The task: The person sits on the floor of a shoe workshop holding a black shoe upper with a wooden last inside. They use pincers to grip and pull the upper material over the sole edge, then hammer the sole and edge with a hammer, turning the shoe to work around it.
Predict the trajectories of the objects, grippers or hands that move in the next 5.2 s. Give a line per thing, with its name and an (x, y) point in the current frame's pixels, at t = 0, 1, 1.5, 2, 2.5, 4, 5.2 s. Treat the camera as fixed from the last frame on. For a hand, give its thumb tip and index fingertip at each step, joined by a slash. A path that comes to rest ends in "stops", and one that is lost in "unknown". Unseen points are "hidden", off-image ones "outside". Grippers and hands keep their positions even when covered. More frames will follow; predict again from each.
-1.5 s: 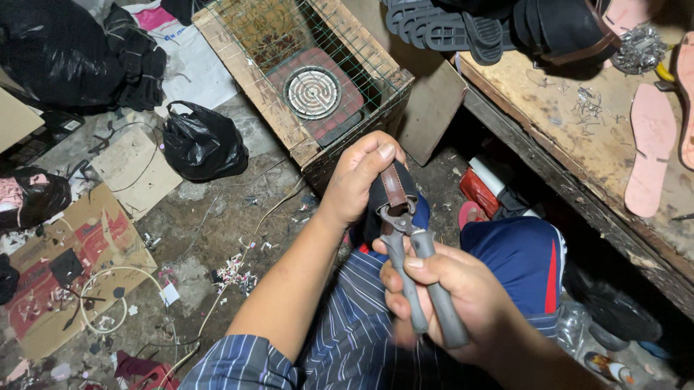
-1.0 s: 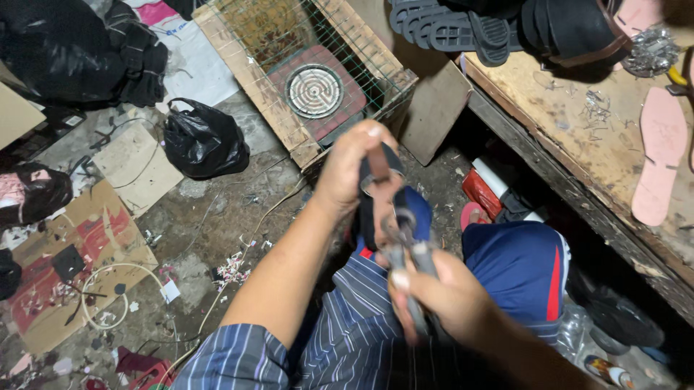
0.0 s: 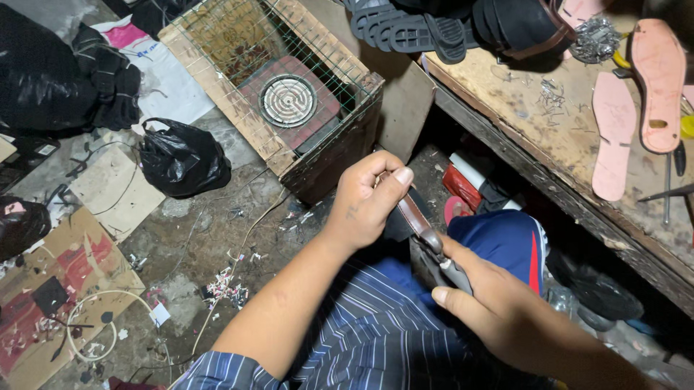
black shoe upper on wooden last: (406, 217) (385, 193) (419, 199) (391, 205) (388, 211) (399, 213) (383, 217)
grey-handled metal pincers: (445, 263) (422, 216) (454, 224) (420, 255) (424, 255) (435, 253) (399, 266)
left hand: (404, 174)/(404, 183) (379, 138)/(377, 156) (415, 150)/(405, 164) (389, 164)/(385, 173) (387, 173)/(389, 180) (387, 177)/(385, 185) (381, 232)/(387, 190)
right hand: (442, 298)/(429, 248) (416, 237)/(418, 216) (443, 230)/(457, 211) (423, 273)/(400, 254) (407, 267)/(398, 256) (426, 271)/(428, 226) (392, 281)/(378, 270)

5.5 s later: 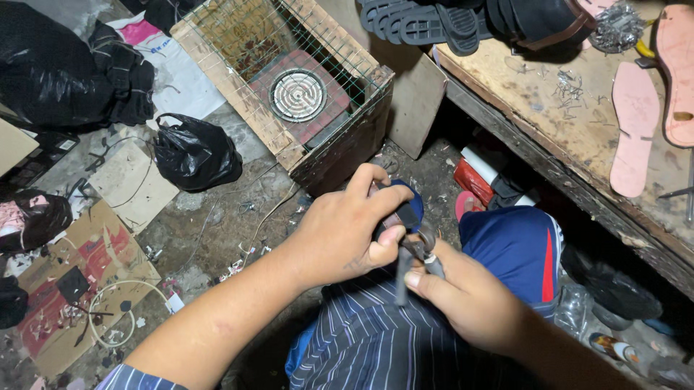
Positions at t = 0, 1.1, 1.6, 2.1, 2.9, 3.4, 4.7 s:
black shoe upper on wooden last: (397, 217) (385, 216) (394, 215) (386, 207) (379, 210) (373, 206) (436, 206)
grey-handled metal pincers: (418, 260) (409, 247) (423, 254) (409, 232) (394, 236) (385, 231) (410, 245)
left hand: (397, 235)/(405, 194) (382, 231)/(383, 195) (396, 235)/(398, 197) (383, 220)/(381, 187) (379, 226)/(370, 193) (373, 221)/(362, 188) (392, 226)/(397, 204)
right hand: (414, 280)/(403, 260) (407, 270)/(403, 232) (418, 274)/(396, 248) (401, 252)/(400, 229) (383, 249)/(392, 236) (377, 245)/(385, 234) (414, 264)/(414, 245)

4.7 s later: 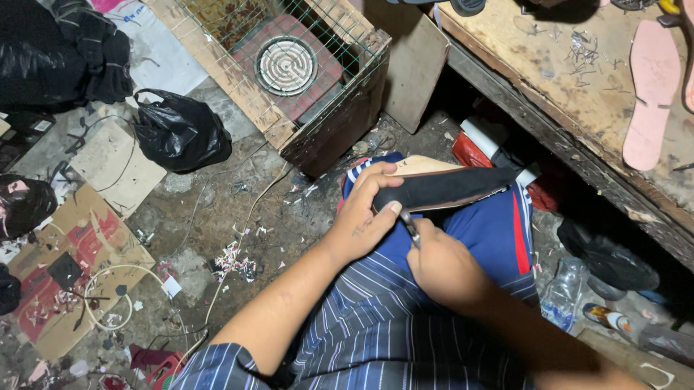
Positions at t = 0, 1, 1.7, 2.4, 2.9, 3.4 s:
black shoe upper on wooden last: (439, 186) (449, 192) (463, 211) (469, 207) (472, 209) (433, 223)
grey-handled metal pincers: (412, 230) (433, 255) (486, 305) stops
hammer: hidden hidden hidden (625, 210) (436, 211) hidden
left hand: (392, 209)/(396, 184) (409, 212)/(400, 184) (417, 231)/(414, 184) (422, 234)/(421, 182) (417, 232)/(418, 182) (397, 243)/(403, 183)
right hand: (415, 247)/(415, 227) (442, 275)/(440, 238) (678, 213)/(685, 209) (519, 258)/(526, 231) (449, 244)/(449, 212) unknown

